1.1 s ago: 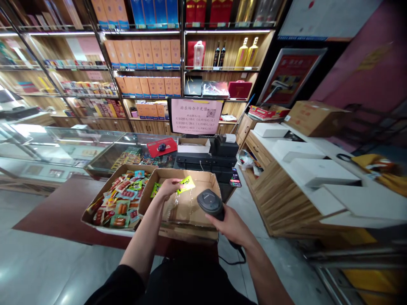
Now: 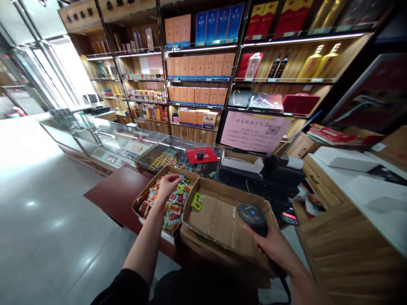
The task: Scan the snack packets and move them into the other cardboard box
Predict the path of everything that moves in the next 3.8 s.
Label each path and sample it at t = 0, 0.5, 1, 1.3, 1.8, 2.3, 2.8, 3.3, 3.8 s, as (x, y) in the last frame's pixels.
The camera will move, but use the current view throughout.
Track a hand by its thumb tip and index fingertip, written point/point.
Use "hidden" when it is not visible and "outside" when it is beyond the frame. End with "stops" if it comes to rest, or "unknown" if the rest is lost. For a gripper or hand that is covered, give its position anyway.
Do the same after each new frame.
black handheld barcode scanner: (252, 218) (256, 223) (261, 229) (270, 236) (279, 238) (273, 234) (269, 234) (235, 219) (209, 206)
green sausage snack packet: (198, 202) (204, 205) (210, 208) (233, 205) (243, 205) (241, 203) (241, 202) (190, 172) (185, 178)
left hand: (184, 180)/(181, 178) (205, 203)/(204, 198) (216, 209)/(211, 201) (238, 205)/(227, 201) (250, 204)/(246, 203) (243, 208)/(239, 198) (241, 205)/(232, 200) (194, 175)/(188, 173) (214, 202)/(210, 193)

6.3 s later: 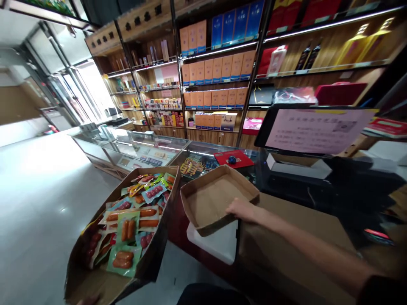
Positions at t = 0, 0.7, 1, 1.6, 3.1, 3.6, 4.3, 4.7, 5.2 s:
black handheld barcode scanner: hidden hidden hidden (247, 278) outside outside outside (386, 271) (362, 246)
cardboard box full of snacks: hidden hidden (237, 234) (328, 257) (342, 253) stops
yellow packet of red mini sausages: hidden hidden hidden hidden hidden (344, 225) (321, 209) (304, 217) (299, 209)

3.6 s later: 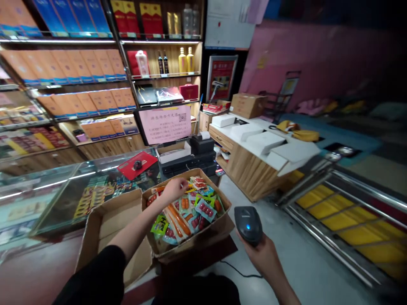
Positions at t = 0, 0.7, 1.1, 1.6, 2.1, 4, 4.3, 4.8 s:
black handheld barcode scanner: (248, 225) (232, 210) (208, 205) (197, 198) (196, 197) (222, 192) (227, 198) (220, 199)
yellow packet of red mini sausages: (198, 182) (186, 180) (177, 194) (173, 190) (176, 187) (106, 275) stops
left hand: (187, 186)/(189, 186) (184, 180)/(183, 179) (180, 197)/(175, 193) (174, 189)/(171, 188) (178, 188)/(171, 188) (185, 193)/(186, 186) (190, 190)/(187, 187) (178, 197)/(177, 196)
right hand: (238, 232)/(239, 227) (227, 222)/(229, 226) (206, 218)/(211, 223) (195, 212)/(198, 213) (192, 210)/(195, 214) (215, 202)/(222, 210) (220, 206)/(225, 214) (215, 208)/(219, 215)

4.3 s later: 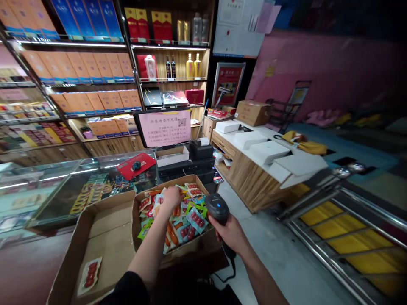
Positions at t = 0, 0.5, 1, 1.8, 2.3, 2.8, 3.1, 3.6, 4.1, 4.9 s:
black handheld barcode scanner: (217, 208) (210, 209) (187, 197) (185, 194) (182, 194) (190, 191) (208, 190) (212, 195) (191, 200) (175, 205)
long yellow single-sausage packet: (177, 194) (173, 192) (169, 190) (167, 189) (104, 213) (107, 251) stops
yellow packet of red mini sausages: hidden hidden hidden hidden hidden hidden (190, 193) (193, 190) (167, 192) (152, 196)
left hand: (182, 196)/(180, 192) (169, 202)/(169, 201) (164, 207)/(163, 198) (160, 206)/(160, 197) (101, 232)/(99, 223) (126, 218)/(125, 212) (171, 201)/(173, 195) (199, 200)/(195, 195) (170, 194)/(167, 192) (151, 199)/(149, 198)
right hand: (209, 216)/(214, 226) (203, 218)/(207, 226) (181, 208)/(184, 209) (179, 205)/(189, 214) (175, 206)/(182, 211) (183, 202)/(191, 209) (201, 199)/(206, 210) (205, 203)/(210, 211) (183, 214)/(189, 219) (168, 217)/(175, 221)

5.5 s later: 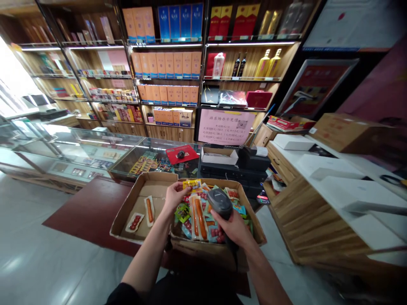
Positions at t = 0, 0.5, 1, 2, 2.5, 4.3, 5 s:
black handheld barcode scanner: (219, 202) (217, 196) (243, 200) (250, 210) (235, 211) (248, 205) (259, 221)
yellow packet of red mini sausages: (191, 186) (164, 196) (139, 206) stops
blue packet of red mini sausages: hidden hidden (202, 194) (196, 185) (204, 185) (153, 209) (153, 209)
left hand: (192, 188)/(188, 186) (136, 187)/(136, 187) (195, 189)/(195, 187) (203, 189)/(200, 192) (213, 188)/(205, 185) (195, 188)/(193, 183) (221, 202)/(226, 201)
right hand: (211, 210)/(214, 216) (207, 204)/(212, 212) (235, 208)/(237, 214) (242, 218)/(240, 217) (228, 220)/(231, 222) (239, 211)/(242, 219) (249, 226)/(252, 232)

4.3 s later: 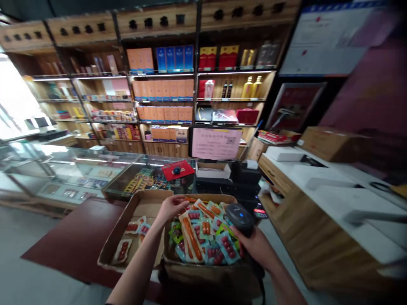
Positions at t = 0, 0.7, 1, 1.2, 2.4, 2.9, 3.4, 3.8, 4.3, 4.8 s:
black handheld barcode scanner: (240, 219) (252, 236) (242, 229) (236, 229) (202, 226) (207, 216) (239, 222) (260, 232) (261, 238) (229, 228)
green sausage snack packet: hidden hidden (207, 200) (198, 203) (182, 205) (160, 215) (134, 227) stops
left hand: (189, 203)/(187, 199) (216, 218)/(222, 216) (211, 202)/(210, 204) (203, 203)/(199, 201) (182, 207)/(177, 204) (132, 209)/(129, 209) (187, 203)/(183, 201) (223, 209)/(224, 204) (230, 216)/(231, 212) (205, 202)/(203, 202)
right hand: (231, 225)/(236, 234) (243, 242)/(246, 249) (233, 238)/(237, 247) unknown

